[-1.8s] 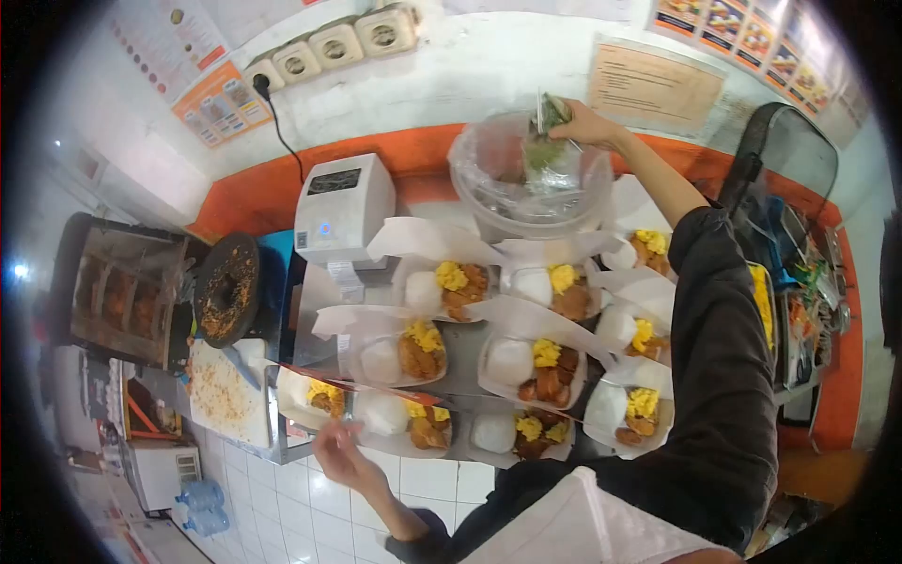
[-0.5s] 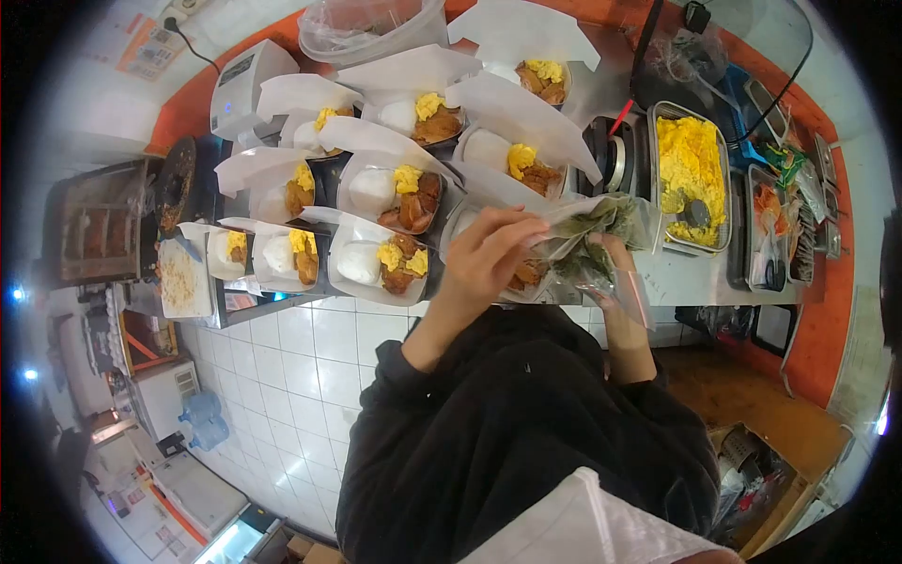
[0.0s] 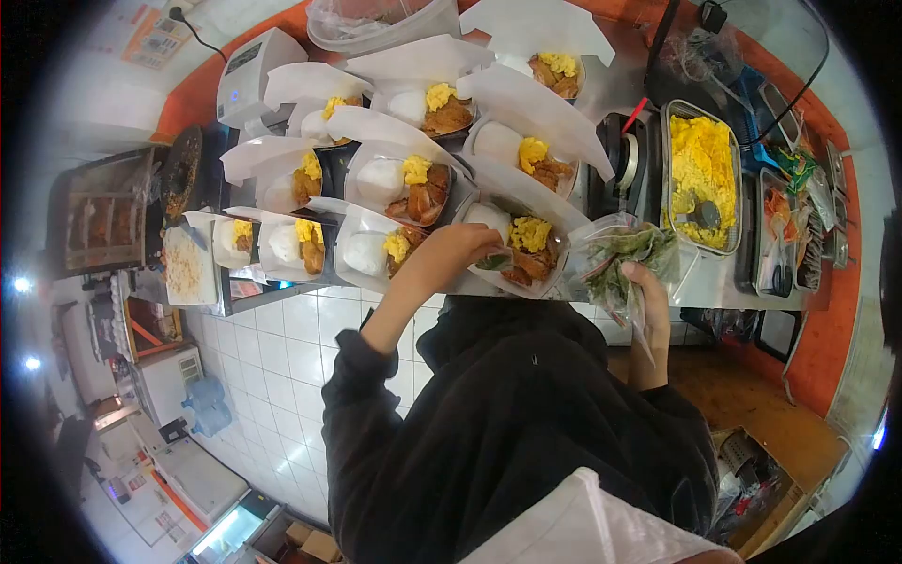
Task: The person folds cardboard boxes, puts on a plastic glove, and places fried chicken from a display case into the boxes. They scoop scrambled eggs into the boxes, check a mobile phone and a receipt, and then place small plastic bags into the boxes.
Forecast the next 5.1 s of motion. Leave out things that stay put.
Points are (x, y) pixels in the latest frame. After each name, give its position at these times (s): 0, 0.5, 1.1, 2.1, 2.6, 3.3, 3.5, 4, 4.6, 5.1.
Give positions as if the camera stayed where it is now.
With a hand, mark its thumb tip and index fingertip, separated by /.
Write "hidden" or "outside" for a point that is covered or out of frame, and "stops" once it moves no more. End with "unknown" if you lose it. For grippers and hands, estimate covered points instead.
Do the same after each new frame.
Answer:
bunch of small plastic bags of green sauce: (623, 265) (641, 262) (672, 251) (684, 297) (663, 279) (658, 193) (673, 175) (677, 184) (671, 195) (477, 252)
small plastic bag of green sauce: hidden hidden hidden hidden hidden (620, 60) (572, 42) (546, 61) (526, 85) (526, 85)
left hand: (488, 248)/(492, 241) (486, 237)/(491, 226) (502, 135)/(511, 134) (505, 218)/(517, 197) (488, 249)/(506, 236) (603, 35)/(617, 29) (566, 26)/(571, 27) (544, 56)/(550, 59) (608, 51)/(605, 48) (411, 237)/(404, 216)
right hand: (625, 262)/(608, 238) (645, 263)/(628, 243) (674, 251)/(664, 230) (686, 295)/(687, 261) (665, 278)/(657, 245) (649, 191)/(656, 175) (665, 172)/(670, 162) (669, 180)/(676, 170) (662, 193)/(666, 177) (465, 246)/(475, 218)

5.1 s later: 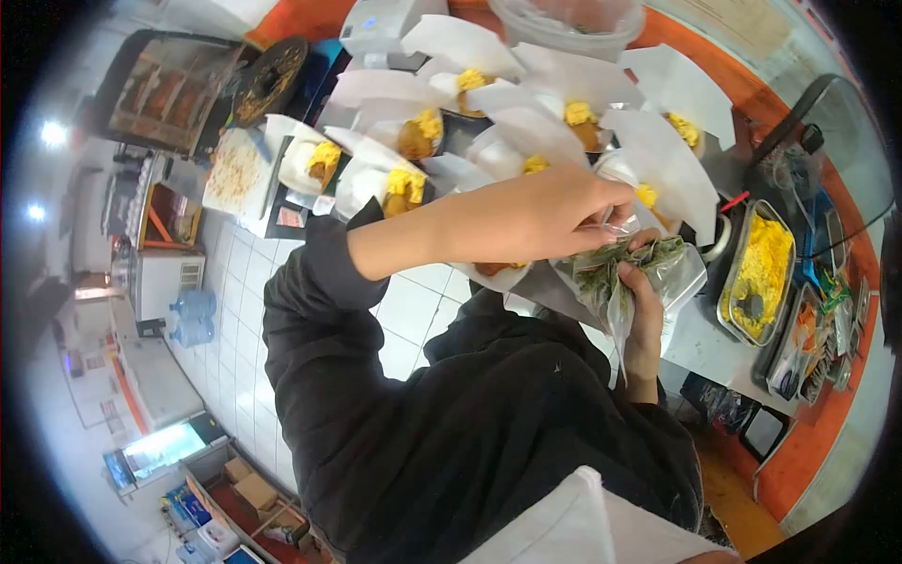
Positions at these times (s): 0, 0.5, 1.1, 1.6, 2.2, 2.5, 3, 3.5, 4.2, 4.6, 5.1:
bunch of small plastic bags of green sauce: (629, 272) (556, 275) (577, 279) (649, 220) (642, 216) (636, 217) (703, 217) (713, 220) (390, 195) (371, 197) (394, 208)
small plastic bag of green sauce: (603, 234) hidden hidden (475, 208) stops
small plastic bag of green sauce: hidden hidden (531, 261) (526, 159) (490, 171) stops
small plastic bag of green sauce: hidden hidden hidden hidden hidden (586, 206) (609, 48) (550, 104) hidden hidden hidden
small plastic bag of green sauce: hidden hidden hidden hidden hidden hidden hidden hidden (383, 223) (362, 218) (356, 183)
left hand: (613, 240)/(607, 218) (460, 210)/(463, 199) (519, 233)/(524, 223) (524, 131)/(526, 126) (492, 146)/(496, 145) (579, 173)/(575, 158) (582, 57)/(579, 48) (582, 93)/(593, 87) (336, 198)/(361, 179) (317, 187)/(322, 179) (324, 177)/(323, 173)
right hand: (622, 263)/(636, 243) (554, 260)/(569, 247) (563, 256)/(588, 250) (634, 202)/(651, 199) (619, 198)/(639, 195) (607, 189)/(632, 185) (686, 186)/(705, 197) (692, 190)/(711, 198) (367, 176)/(388, 166) (345, 187)/(371, 172) (373, 196)/(392, 186)

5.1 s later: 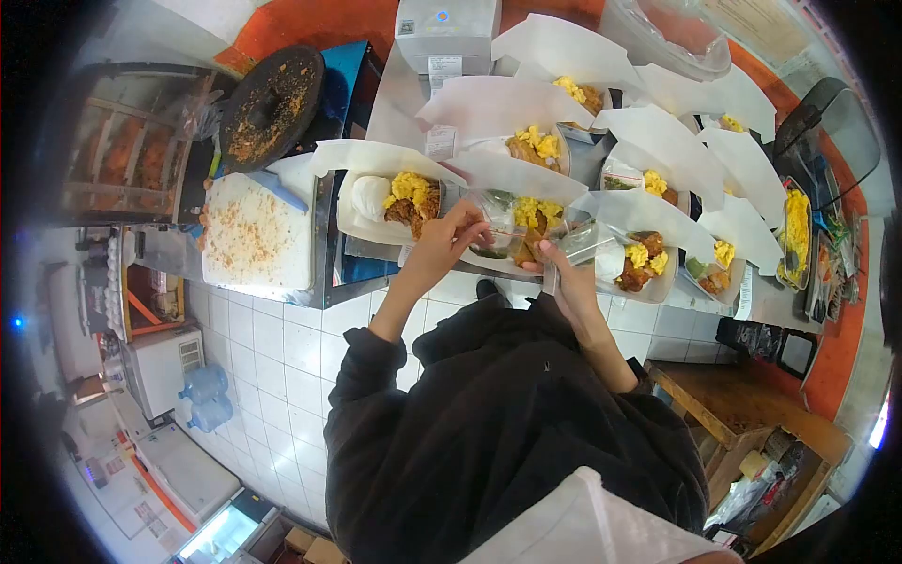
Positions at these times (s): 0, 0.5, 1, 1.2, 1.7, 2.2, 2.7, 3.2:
bunch of small plastic bags of green sauce: (575, 251) (604, 257) (634, 288) (659, 292) (737, 262) (726, 265) stops
small plastic bag of green sauce: (495, 223) (485, 230) (470, 246) (470, 246) (470, 246) hidden hidden hidden
small plastic bag of green sauce: hidden hidden hidden (535, 223) (622, 147) (609, 226) (524, 261) (522, 249)
left hand: (483, 225)/(478, 220) (471, 211)/(484, 191) (503, 199)/(509, 190) (517, 191)/(514, 186) (609, 129)/(605, 128) (591, 212)/(585, 202) (490, 249)/(488, 228) (486, 248)/(480, 227)
right hand: (547, 241)/(556, 224) (580, 254)/(595, 241) (624, 277)/(639, 269) (649, 275)/(664, 267) (727, 252)/(735, 241) (718, 261)/(726, 241) (719, 267)/(726, 242) (716, 255)/(724, 237)

